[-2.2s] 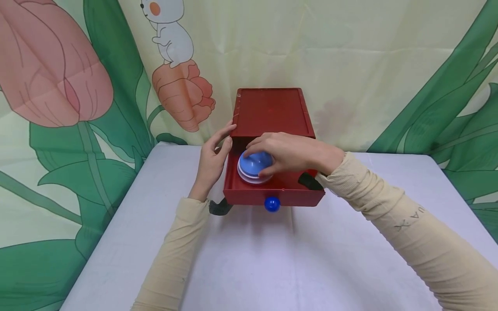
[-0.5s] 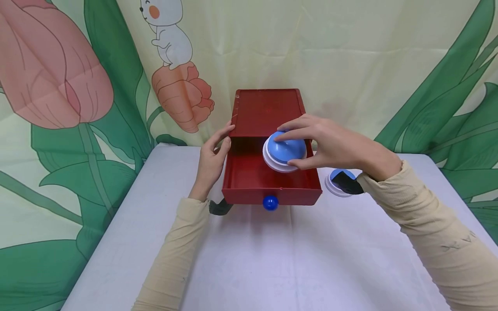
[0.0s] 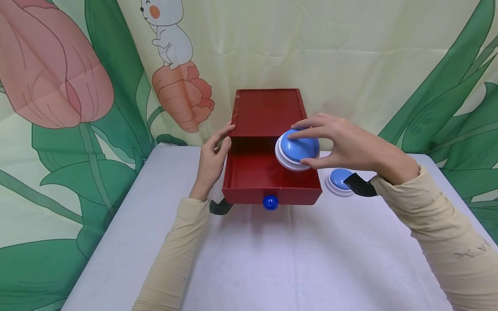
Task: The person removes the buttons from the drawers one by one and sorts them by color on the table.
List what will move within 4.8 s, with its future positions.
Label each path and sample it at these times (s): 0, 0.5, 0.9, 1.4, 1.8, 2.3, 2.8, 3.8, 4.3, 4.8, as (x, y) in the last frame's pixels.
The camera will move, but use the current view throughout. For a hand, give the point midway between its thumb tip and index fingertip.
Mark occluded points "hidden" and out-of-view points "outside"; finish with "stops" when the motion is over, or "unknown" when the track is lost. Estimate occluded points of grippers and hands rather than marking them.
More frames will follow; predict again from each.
blue button with white base: (297, 149) (308, 149) (314, 149) (318, 148) (326, 148) (339, 152) (347, 158) (363, 167) (371, 171) (374, 173)
right hand: (302, 152) (311, 152) (320, 152) (326, 151) (334, 152) (346, 157) (354, 160) (369, 168) (374, 171) (376, 173)

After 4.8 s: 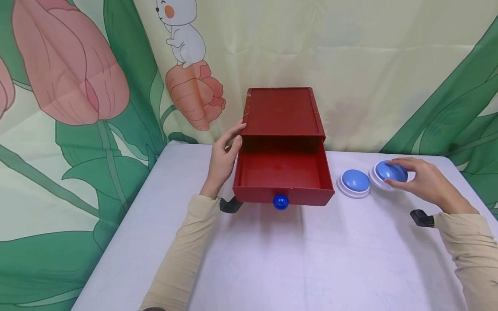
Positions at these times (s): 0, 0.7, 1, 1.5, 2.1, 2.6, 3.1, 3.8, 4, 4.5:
right hand: (390, 174) (388, 179) (387, 181) (387, 180) (386, 174) (376, 168) (365, 170) (350, 179) (345, 182) (332, 191)

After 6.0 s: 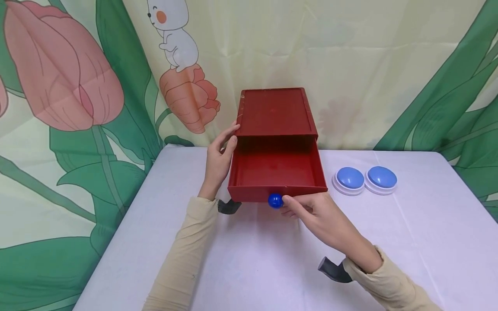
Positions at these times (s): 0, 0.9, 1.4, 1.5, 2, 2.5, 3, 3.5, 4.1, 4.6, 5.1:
red drawer with blue knob: (277, 176) (277, 176) (276, 173) (276, 172) (276, 170) (276, 167) (276, 163) (275, 159) (276, 155) (276, 151) (276, 149)
right hand: (282, 206) (275, 204) (275, 200) (275, 199) (274, 195) (274, 189) (275, 182) (274, 174) (274, 167) (273, 160) (274, 155)

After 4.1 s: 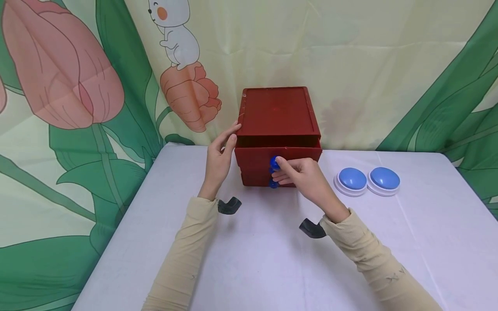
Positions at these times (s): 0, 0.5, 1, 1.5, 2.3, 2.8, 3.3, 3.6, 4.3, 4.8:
right hand: (276, 167) (275, 160) (276, 156) (276, 154) (286, 159) (280, 171) (276, 172) (275, 172) (275, 176) (276, 181)

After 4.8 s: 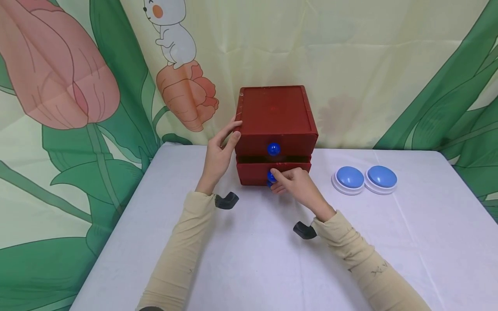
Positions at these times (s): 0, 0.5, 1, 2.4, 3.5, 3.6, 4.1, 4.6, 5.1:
red drawer with blue knob: (273, 171) (274, 172) (274, 174) (275, 180) (275, 186) (275, 186) (275, 189) stops
right hand: (273, 180) (273, 184) (273, 188) (274, 198) (275, 210) (275, 211) (275, 216) (275, 221) (275, 221)

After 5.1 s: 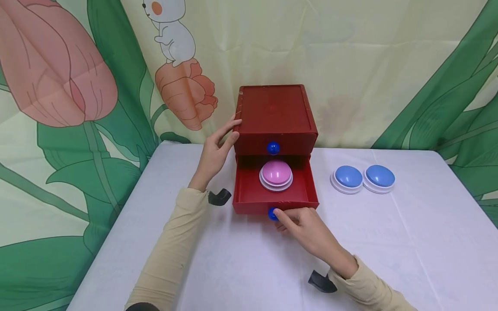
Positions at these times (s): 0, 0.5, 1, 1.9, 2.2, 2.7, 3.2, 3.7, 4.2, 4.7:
right hand: (274, 220) (283, 215) (289, 207) (290, 187) (286, 184) (280, 178) (278, 174) (276, 174) (275, 176) (274, 178)

